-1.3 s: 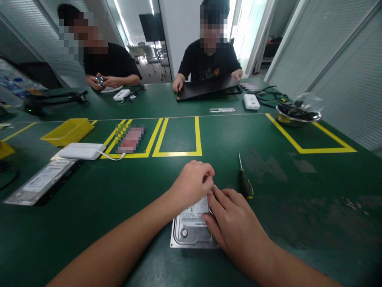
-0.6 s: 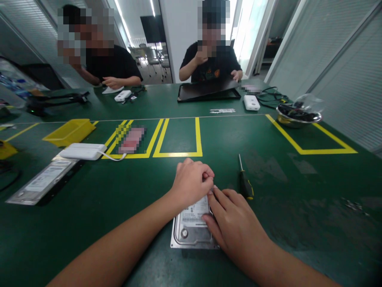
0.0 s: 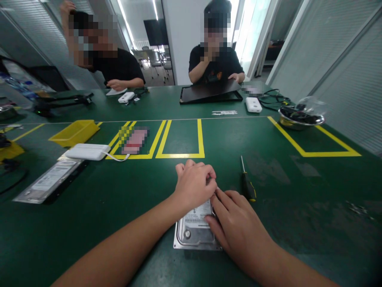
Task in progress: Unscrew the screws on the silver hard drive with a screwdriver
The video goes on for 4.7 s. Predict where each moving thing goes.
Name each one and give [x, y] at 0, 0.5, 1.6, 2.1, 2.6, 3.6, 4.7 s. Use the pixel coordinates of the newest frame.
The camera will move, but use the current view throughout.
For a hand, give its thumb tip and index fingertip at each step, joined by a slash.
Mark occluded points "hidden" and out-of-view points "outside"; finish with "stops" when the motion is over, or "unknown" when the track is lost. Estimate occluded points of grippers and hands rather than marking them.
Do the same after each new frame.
black and yellow screwdriver: [247, 183] [247, 183] [245, 177] [244, 170] [259, 158] [254, 161] [227, 155]
left hand: [212, 179]/[213, 181] [212, 178]/[214, 181] [212, 177]/[212, 181] [212, 178]/[212, 183] [211, 178]/[212, 182] [211, 188]/[212, 184] [211, 190]/[212, 184]
right hand: [209, 214]/[208, 195] [210, 214]/[208, 196] [245, 187]/[248, 182] [249, 180]/[249, 174] [261, 164]/[266, 151] [273, 148]/[270, 139] [231, 142]/[228, 138]

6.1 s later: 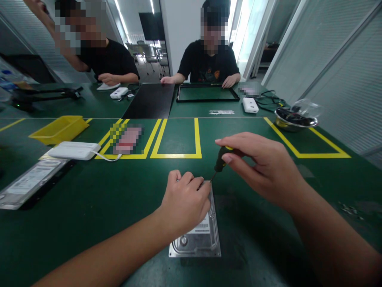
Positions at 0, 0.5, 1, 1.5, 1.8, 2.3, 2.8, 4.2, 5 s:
right hand: [226, 157]/[216, 145] [226, 155]/[214, 147] [226, 159]/[218, 151] [224, 157]/[218, 150] [229, 156]/[220, 152] [226, 159]/[220, 155] [230, 157]/[223, 154] [230, 159]/[224, 159] [229, 155]/[223, 152]

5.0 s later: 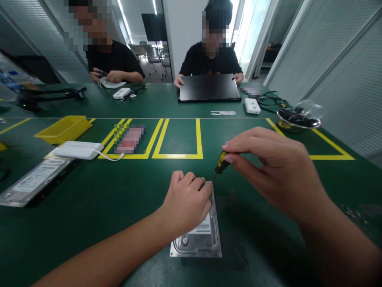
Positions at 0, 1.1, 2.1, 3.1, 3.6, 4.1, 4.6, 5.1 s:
right hand: [231, 157]/[224, 154] [229, 157]/[228, 156] [230, 160]/[226, 159] [233, 158]/[217, 150] [233, 156]/[219, 148] [231, 157]/[219, 152] [233, 157]/[220, 152] [222, 157]/[217, 147]

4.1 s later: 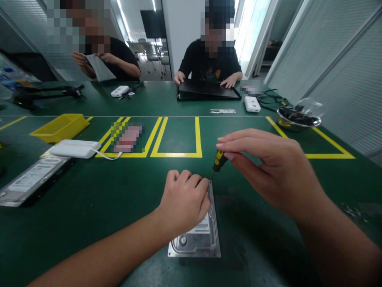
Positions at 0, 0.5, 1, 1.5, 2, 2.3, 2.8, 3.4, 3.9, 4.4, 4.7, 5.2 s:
right hand: [230, 155]/[218, 150] [232, 156]/[218, 150] [221, 156]/[216, 146] [224, 154]/[217, 148] [231, 152]/[215, 145] [226, 154]/[216, 148] [214, 155]/[225, 158] [236, 150]/[216, 141] [240, 152]/[217, 148] [235, 152]/[220, 151] [238, 148]/[218, 146] [203, 150]/[227, 151]

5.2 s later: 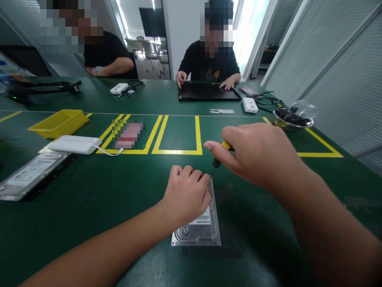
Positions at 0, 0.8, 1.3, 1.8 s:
black and yellow screwdriver: [219, 158] [253, 154] [270, 177] [267, 180]
left hand: [208, 187]/[207, 181] [208, 187]/[208, 180] [217, 191]/[208, 178] [214, 193]/[208, 176]
right hand: [207, 144]/[228, 147] [252, 151]/[288, 165] [270, 189]/[274, 180] [267, 187]/[274, 191]

